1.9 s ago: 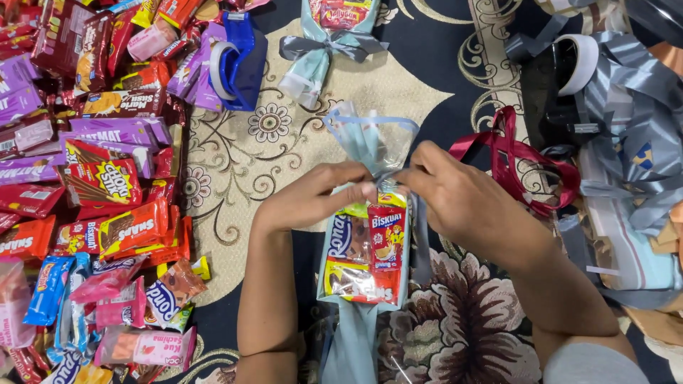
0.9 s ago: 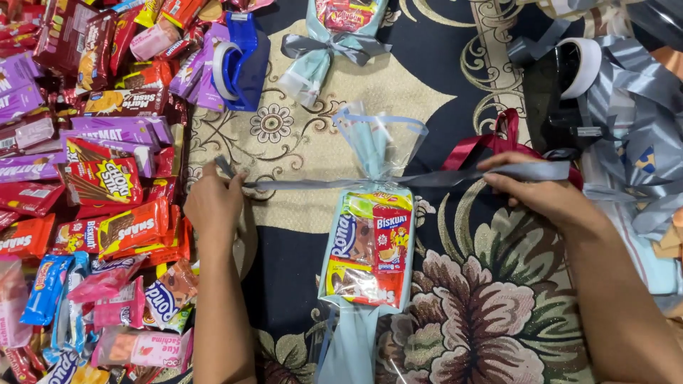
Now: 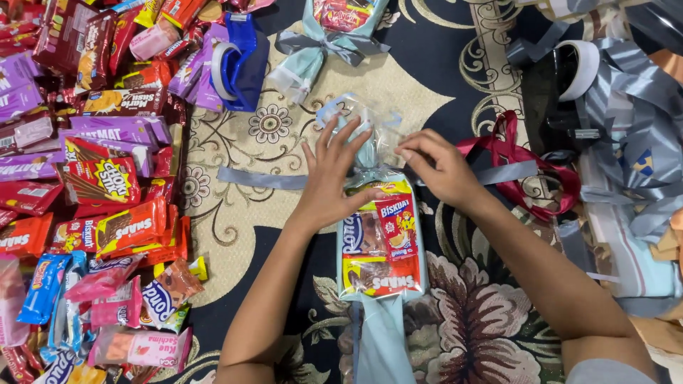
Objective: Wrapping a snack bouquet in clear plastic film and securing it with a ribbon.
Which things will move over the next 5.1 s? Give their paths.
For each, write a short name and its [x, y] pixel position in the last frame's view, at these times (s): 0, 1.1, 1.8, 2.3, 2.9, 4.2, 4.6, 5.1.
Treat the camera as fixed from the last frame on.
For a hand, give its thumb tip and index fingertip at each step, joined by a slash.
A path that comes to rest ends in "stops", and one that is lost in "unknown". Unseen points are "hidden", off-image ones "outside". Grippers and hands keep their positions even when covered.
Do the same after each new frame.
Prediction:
grey-blue satin ribbon: [378, 176] [375, 166] [376, 157] [375, 158] [373, 166] [365, 175] [364, 175] [371, 177]
left hand: [390, 193]/[372, 129] [365, 157]/[369, 161] [372, 162]/[370, 161] [378, 169]/[366, 160] [377, 179]/[373, 171] [364, 177]/[361, 162] [368, 180]/[361, 160] [359, 164]/[371, 160]
right hand: [405, 155]/[397, 151] [387, 167]/[386, 165] [383, 156]/[380, 153] [382, 155]/[402, 135] [381, 162]/[378, 151] [379, 178]/[369, 169] [372, 179]/[357, 174] [377, 171]/[379, 174]

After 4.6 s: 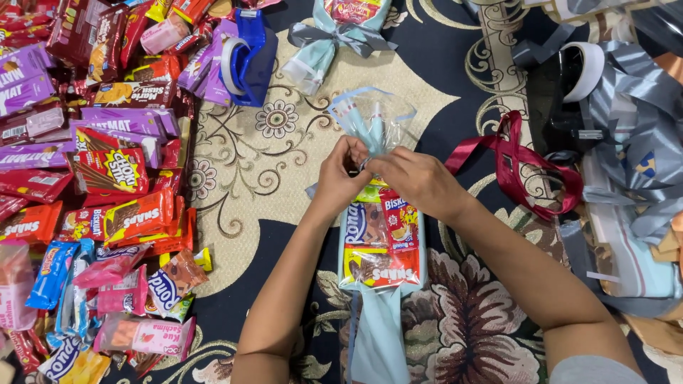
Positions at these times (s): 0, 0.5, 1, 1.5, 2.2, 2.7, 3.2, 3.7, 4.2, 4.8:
snack bouquet in clear film with light blue cloth: [381, 235] [381, 235] [381, 235] [381, 235] [381, 235] [381, 235] [381, 235] [379, 225] [396, 224] [349, 247]
grey-blue satin ribbon: [368, 167] [380, 168] [371, 165] [367, 160] [362, 167] [364, 158] [359, 160] [407, 290] stops
left hand: [372, 173]/[366, 154] [364, 156]/[375, 153] [357, 156]/[346, 143] [331, 155]/[323, 150] [377, 279]/[388, 262] [343, 160]/[337, 172] [328, 166]/[323, 140] [340, 240]/[334, 188] [386, 180]/[396, 161] [326, 215]/[320, 196]
right hand: [376, 171]/[362, 165] [382, 164]/[383, 167] [388, 162]/[397, 164] [410, 157]/[413, 151] [416, 154]/[413, 168] [384, 153]/[389, 150] [410, 148]/[417, 134] [441, 225]/[422, 203] [521, 344]/[495, 339] [399, 236]/[391, 203]

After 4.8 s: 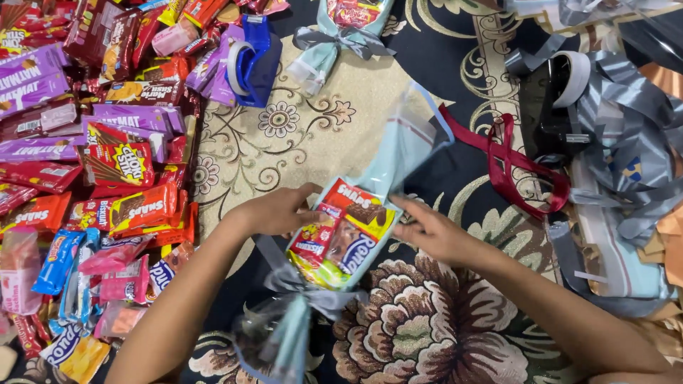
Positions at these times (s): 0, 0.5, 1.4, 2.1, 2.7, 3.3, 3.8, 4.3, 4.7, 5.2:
snack bouquet in clear film with light blue cloth: [341, 235] [377, 208] [397, 216] [390, 223] [394, 225] [395, 224] [395, 225] [392, 221] stops
left hand: [323, 210]/[318, 193] [347, 157]/[331, 151] [368, 167]/[372, 155] [367, 178]/[366, 149] [373, 180]/[371, 151] [378, 178]/[375, 151] [380, 181]/[377, 151] [373, 175]/[365, 145] [350, 163]/[357, 141] [372, 154]/[379, 156]
right hand: [393, 232]/[387, 201] [397, 149]/[395, 141] [410, 155]/[410, 153] [402, 167]/[404, 163] [453, 123]/[433, 127] [403, 161]/[393, 150] [386, 168]/[391, 161] [378, 152]/[370, 150] [457, 136]/[426, 147] [417, 168]/[408, 150]

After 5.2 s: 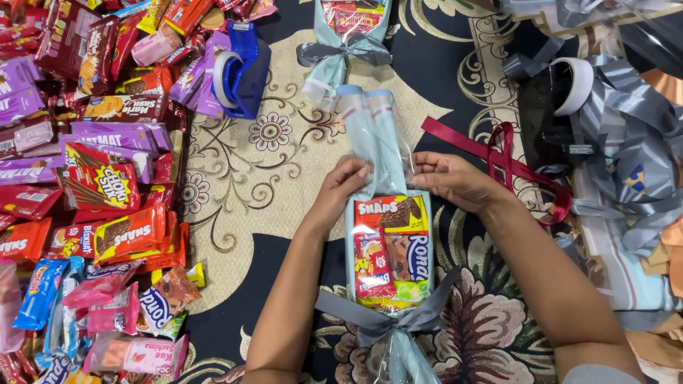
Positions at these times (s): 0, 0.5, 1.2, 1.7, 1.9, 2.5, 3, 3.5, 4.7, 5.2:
snack bouquet in clear film with light blue cloth: [390, 245] [390, 249] [392, 251] [386, 251] [386, 253] [382, 258] [381, 261] [377, 264] stops
left hand: [367, 170]/[375, 170] [371, 194]/[365, 192] [379, 194]/[381, 196] [370, 189]/[367, 185] [372, 192]/[369, 172] [375, 174]/[375, 187] [357, 187]/[364, 182] [367, 209]/[367, 200] [370, 212]/[370, 198] [367, 209]/[373, 191]
right hand: [415, 183]/[404, 163] [410, 183]/[409, 161] [409, 189]/[404, 189] [403, 189]/[400, 183] [405, 190]/[406, 175] [392, 188]/[400, 185] [409, 198]/[405, 189] [395, 207]/[400, 193] [387, 212]/[394, 193] [389, 207]/[401, 199]

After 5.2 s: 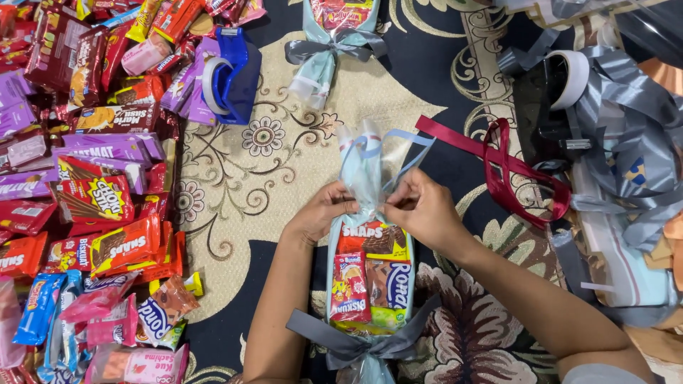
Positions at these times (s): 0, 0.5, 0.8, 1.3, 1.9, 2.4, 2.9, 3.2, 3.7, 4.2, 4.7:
snack bouquet in clear film with light blue cloth: [371, 271] [372, 275] [371, 273] [369, 275] [371, 276] [371, 276] [370, 275] [365, 255] [370, 259] [383, 268] [361, 252]
left hand: [362, 212]/[367, 193] [361, 211]/[369, 201] [359, 210]/[368, 197] [361, 208]/[371, 198] [363, 205]/[370, 203] [365, 202]/[373, 190] [356, 199]/[372, 177] [343, 178]/[355, 168] [341, 175]/[358, 165] [376, 186]/[386, 177] [389, 182]/[375, 152]
right hand: [383, 210]/[395, 201] [392, 215]/[411, 205] [388, 208]/[394, 199] [414, 159]/[411, 128] [360, 157]/[357, 99] [333, 155]/[351, 153] [338, 94]/[363, 95] [373, 151]/[386, 155] [366, 199]/[366, 162] [399, 134]/[399, 82] [475, 190]/[485, 189]

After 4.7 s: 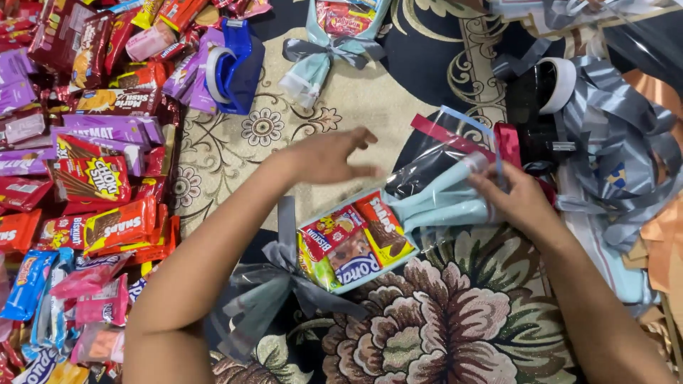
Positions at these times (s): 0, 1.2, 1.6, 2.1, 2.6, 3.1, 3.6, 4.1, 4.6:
snack bouquet in clear film with light blue cloth: [354, 241] [323, 214] [322, 213] [321, 214] [321, 211] [320, 211] [321, 213] [323, 212] [322, 207]
left hand: [384, 171]/[372, 144] [364, 260]/[353, 176] [368, 257]/[354, 185] [364, 250]/[354, 184] [365, 246]/[352, 182] [368, 245]/[353, 182] [368, 245]/[365, 180] [376, 238]/[372, 185] [365, 228]/[374, 195]
right hand: [467, 184]/[476, 184] [426, 219]/[410, 196] [387, 209]/[380, 202] [376, 213]/[374, 208] [378, 226]/[371, 207] [370, 215]/[372, 216] [375, 216]/[375, 208] [381, 217]/[381, 206] [376, 220]/[379, 208]

